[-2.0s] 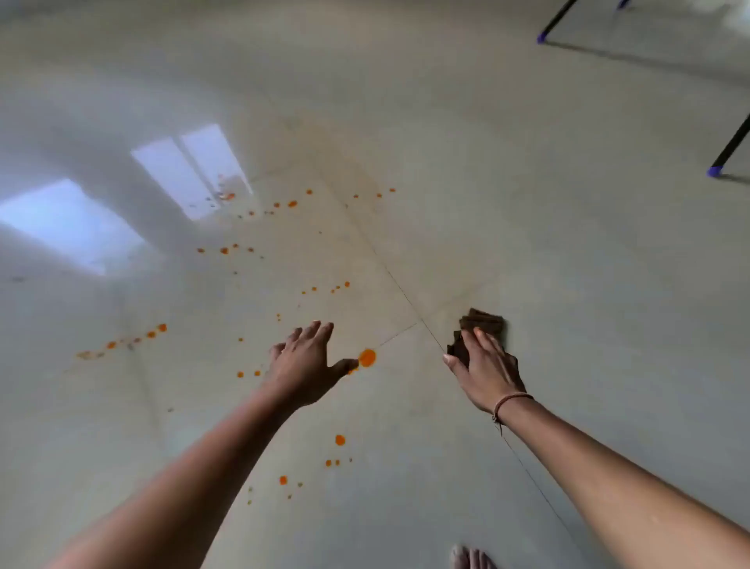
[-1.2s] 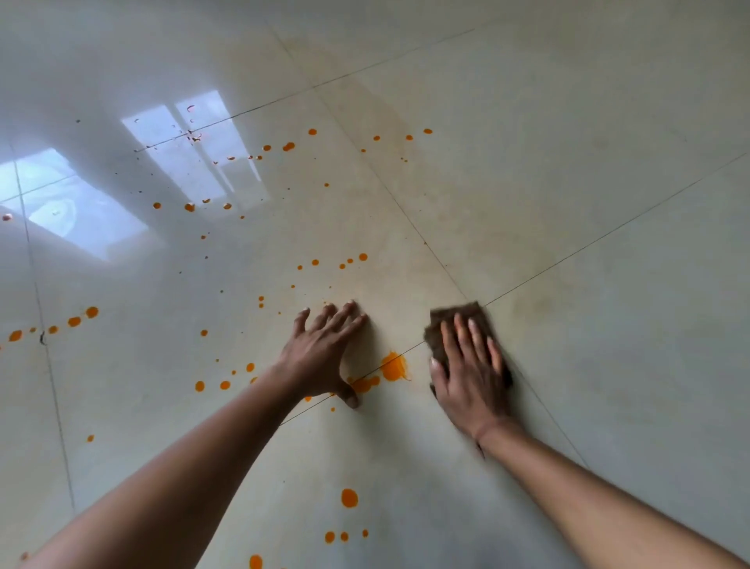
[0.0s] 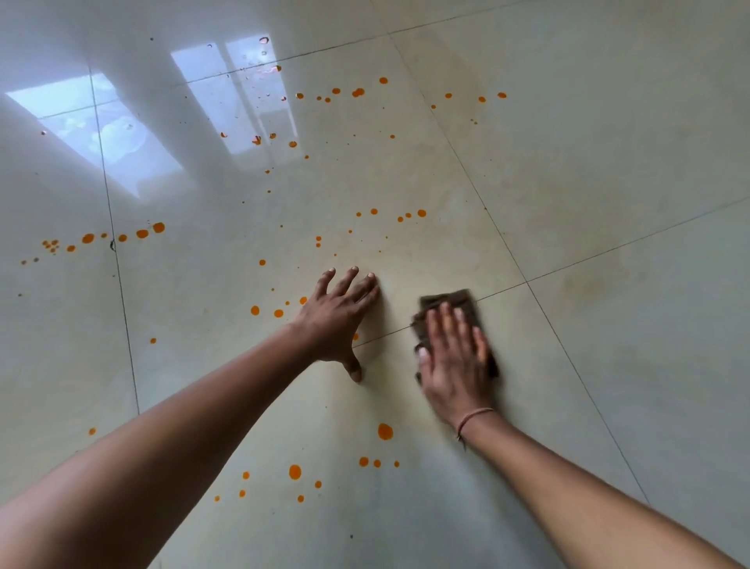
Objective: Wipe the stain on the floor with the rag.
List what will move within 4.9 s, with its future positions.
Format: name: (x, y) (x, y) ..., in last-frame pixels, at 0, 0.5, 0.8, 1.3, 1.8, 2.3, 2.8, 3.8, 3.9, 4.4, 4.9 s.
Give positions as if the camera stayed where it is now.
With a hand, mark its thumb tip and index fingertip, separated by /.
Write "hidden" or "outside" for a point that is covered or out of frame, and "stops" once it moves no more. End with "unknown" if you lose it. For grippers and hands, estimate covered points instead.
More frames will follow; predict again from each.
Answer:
dark brown rag: (454, 337) (430, 424) (392, 472) (387, 393) (296, 463) (281, 478) (197, 445) (193, 468) (120, 428) (127, 438) (199, 392)
left hand: (363, 378)/(375, 279) (362, 378)/(369, 287) (349, 381)/(334, 292) (295, 412)/(245, 318) (221, 445)/(144, 372) (166, 476)/(68, 423) (116, 530)/(57, 487) (83, 513)/outside (88, 512)/outside (82, 512)/outside (112, 466)/(16, 405)
right hand: (423, 350)/(435, 314) (421, 466)/(404, 417) (389, 528)/(365, 475) (372, 430)/(357, 386) (297, 513)/(266, 470) (295, 526)/(256, 495) (187, 489)/(162, 448) (202, 522)/(165, 483) (114, 476)/(83, 437) (128, 488)/(98, 444) (202, 434)/(176, 394)

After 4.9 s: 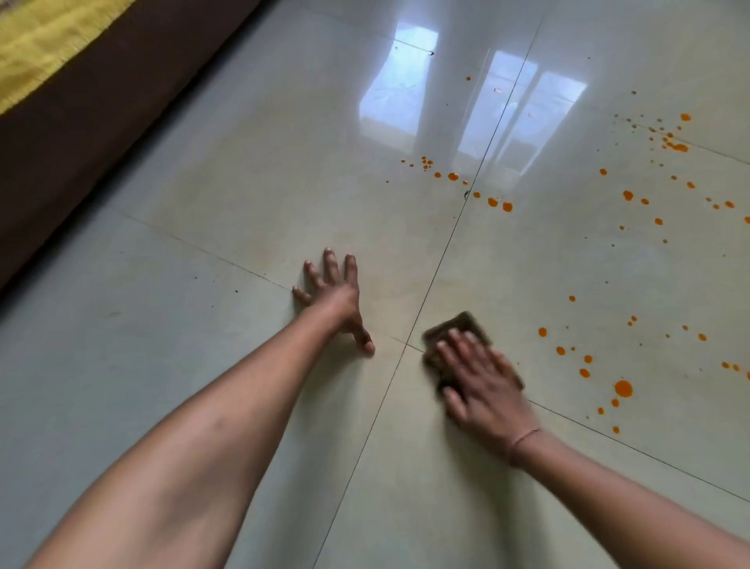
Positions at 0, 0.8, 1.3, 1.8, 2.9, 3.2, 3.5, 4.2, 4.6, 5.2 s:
dark brown rag: (469, 358) (528, 388) (591, 309) (570, 336) (612, 343) (639, 314) (620, 293) (665, 300) (697, 366) (694, 323)
left hand: (375, 353)/(346, 255) (449, 351)/(467, 257) (453, 354)/(466, 254) (455, 355)/(471, 252) (512, 374)/(518, 272) (507, 368)/(517, 271) (511, 372)/(519, 269) (606, 366)/(581, 271) (645, 354)/(656, 267) (646, 349)/(649, 263)
right hand: (449, 390)/(445, 342) (501, 415)/(509, 370) (554, 307)/(584, 280) (537, 347)/(560, 312) (574, 340)/(601, 312) (608, 317)/(628, 287) (612, 320)/(597, 281) (642, 315)/(639, 284) (683, 398)/(666, 355) (672, 344)/(675, 307)

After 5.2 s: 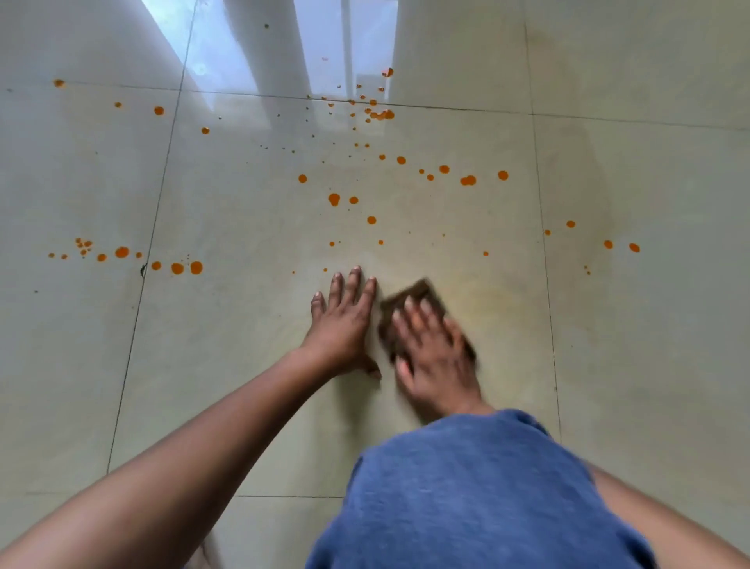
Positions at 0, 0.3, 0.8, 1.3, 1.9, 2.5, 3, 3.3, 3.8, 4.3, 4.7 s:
dark brown rag: (422, 325) (397, 299) (369, 342) (300, 249) (439, 288) (544, 354) (535, 328) (492, 292) (444, 294) (469, 247) (446, 249)
left hand: (378, 376)/(366, 275) (320, 362)/(280, 263) (301, 363)/(245, 268) (302, 363)/(245, 270) (363, 370)/(355, 269) (414, 394)/(459, 302) (417, 397)/(455, 301) (381, 367)/(397, 274) (336, 343)/(316, 238) (317, 317)/(287, 217) (316, 315)/(288, 217)
right hand: (404, 358)/(405, 312) (375, 331)/(382, 285) (364, 388)/(343, 338) (284, 286)/(275, 243) (412, 315)/(415, 272) (512, 374)/(527, 330) (503, 341)/(522, 303) (461, 306)/(481, 270) (424, 329)/(421, 283) (440, 260)/(461, 228) (417, 259)/(436, 224)

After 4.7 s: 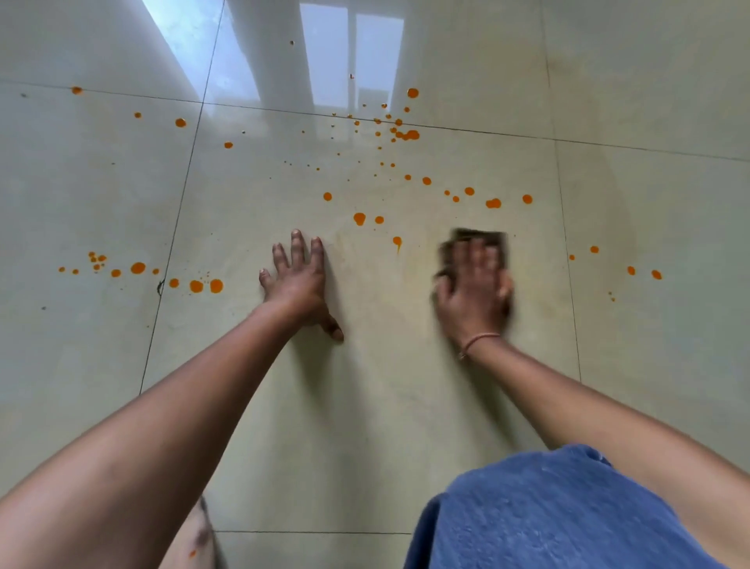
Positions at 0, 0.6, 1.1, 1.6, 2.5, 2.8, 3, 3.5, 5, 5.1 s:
dark brown rag: (473, 272) (400, 220) (370, 260) (339, 193) (359, 303) (308, 325) (242, 280) (199, 331) (143, 347) (121, 305)
left hand: (340, 338)/(312, 236) (339, 337)/(310, 238) (342, 337)/(307, 237) (343, 338)/(299, 238) (299, 350)/(242, 274) (253, 370)/(158, 310) (201, 385)/(98, 326) (141, 399)/(41, 332) (53, 370)/outside (55, 374)/outside
right hand: (444, 282)/(463, 246) (373, 246)/(380, 207) (358, 297)/(344, 256) (320, 222)/(315, 184) (358, 344)/(335, 303) (315, 373)/(285, 335) (233, 320)/(212, 278) (213, 374)/(175, 348) (140, 398)/(116, 354) (108, 346)/(90, 303)

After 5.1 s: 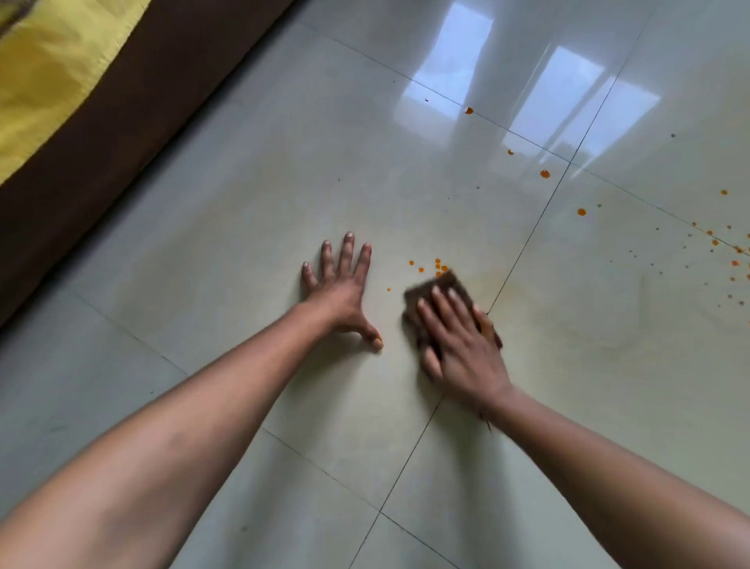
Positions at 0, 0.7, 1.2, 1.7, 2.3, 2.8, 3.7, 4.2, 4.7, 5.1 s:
dark brown rag: (450, 318) (418, 319) (456, 273) (506, 244) (488, 229) (468, 132) (443, 127) (520, 128) (530, 196) (575, 187)
left hand: (379, 349)/(363, 244) (379, 341)/(363, 243) (383, 349)/(362, 242) (414, 301)/(391, 208) (442, 261)/(408, 173) (446, 259)/(409, 161) (446, 259)/(410, 157) (444, 259)/(415, 155) (471, 243)/(429, 168) (530, 244)/(504, 157)
right hand: (425, 348)/(422, 302) (398, 362)/(391, 309) (438, 307)/(432, 262) (475, 263)/(489, 222) (469, 259)/(464, 218) (443, 150)/(449, 115) (444, 156)/(422, 132) (502, 156)/(494, 121) (526, 234)/(504, 201) (564, 219)/(547, 183)

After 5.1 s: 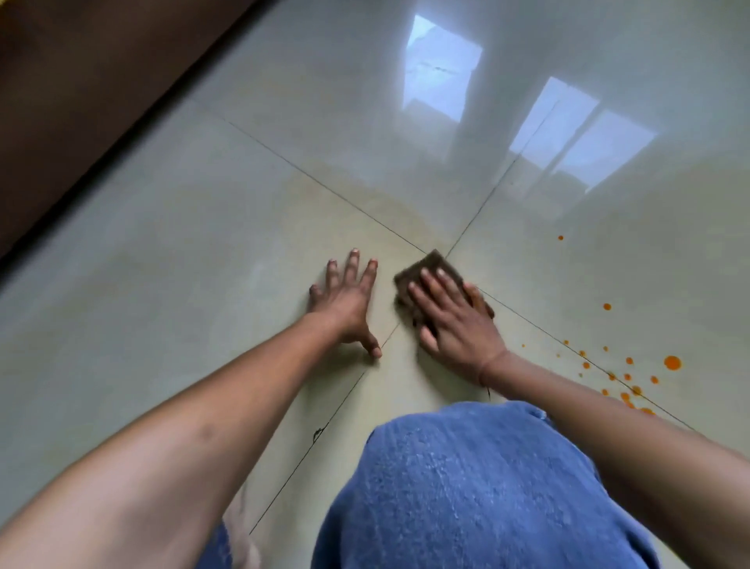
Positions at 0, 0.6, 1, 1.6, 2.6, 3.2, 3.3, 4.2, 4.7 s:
dark brown rag: (441, 293) (441, 343) (474, 356) (557, 354) (555, 331) (550, 284) (564, 235) (520, 350) (571, 331)
left hand: (378, 357)/(369, 257) (387, 360)/(373, 257) (383, 362)/(436, 275) (428, 369)/(498, 299) (438, 390)/(494, 298) (453, 343)/(481, 243) (451, 342)/(480, 242) (452, 337)/(482, 246) (495, 313)/(546, 240)
right hand: (423, 328)/(415, 285) (424, 388)/(417, 336) (459, 403)/(451, 350) (518, 364)/(545, 326) (515, 350)/(540, 309) (514, 304)/(533, 264) (525, 243)/(553, 211) (485, 378)/(499, 330) (537, 352)/(555, 308)

